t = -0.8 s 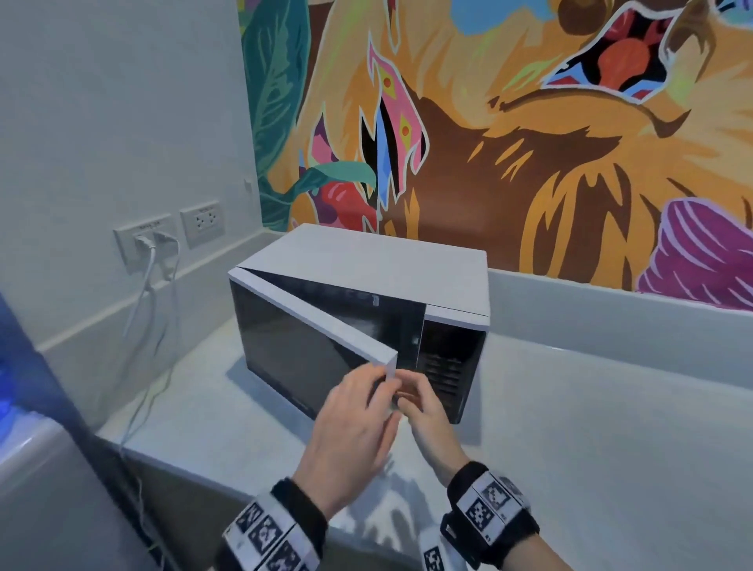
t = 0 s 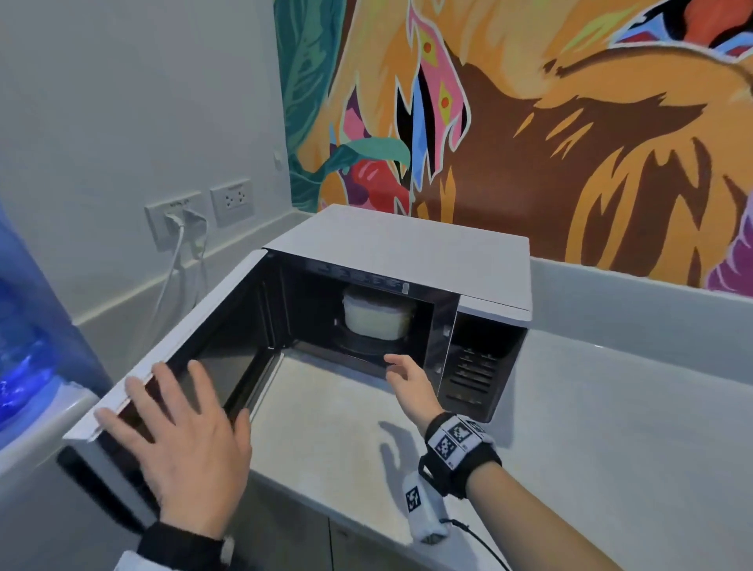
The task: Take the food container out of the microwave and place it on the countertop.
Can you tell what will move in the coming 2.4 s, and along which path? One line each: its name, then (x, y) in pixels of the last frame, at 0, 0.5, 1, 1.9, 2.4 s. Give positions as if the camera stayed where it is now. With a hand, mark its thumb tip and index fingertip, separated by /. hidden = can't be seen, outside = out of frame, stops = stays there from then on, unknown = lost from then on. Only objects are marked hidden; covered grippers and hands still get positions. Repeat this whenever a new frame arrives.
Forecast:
microwave door: (188, 383) (224, 306) stops
round plastic food container: (378, 313) (380, 316) (371, 314) (611, 523) (617, 509)
left hand: (241, 417)/(194, 378) (354, 311)/(342, 315) (348, 312)/(343, 317) (579, 536)/(560, 515) (610, 542)/(587, 484)
right hand: (391, 373)/(382, 360) (402, 326)/(404, 330) (391, 311)/(384, 310) (633, 516)/(669, 497) (640, 506)/(630, 486)

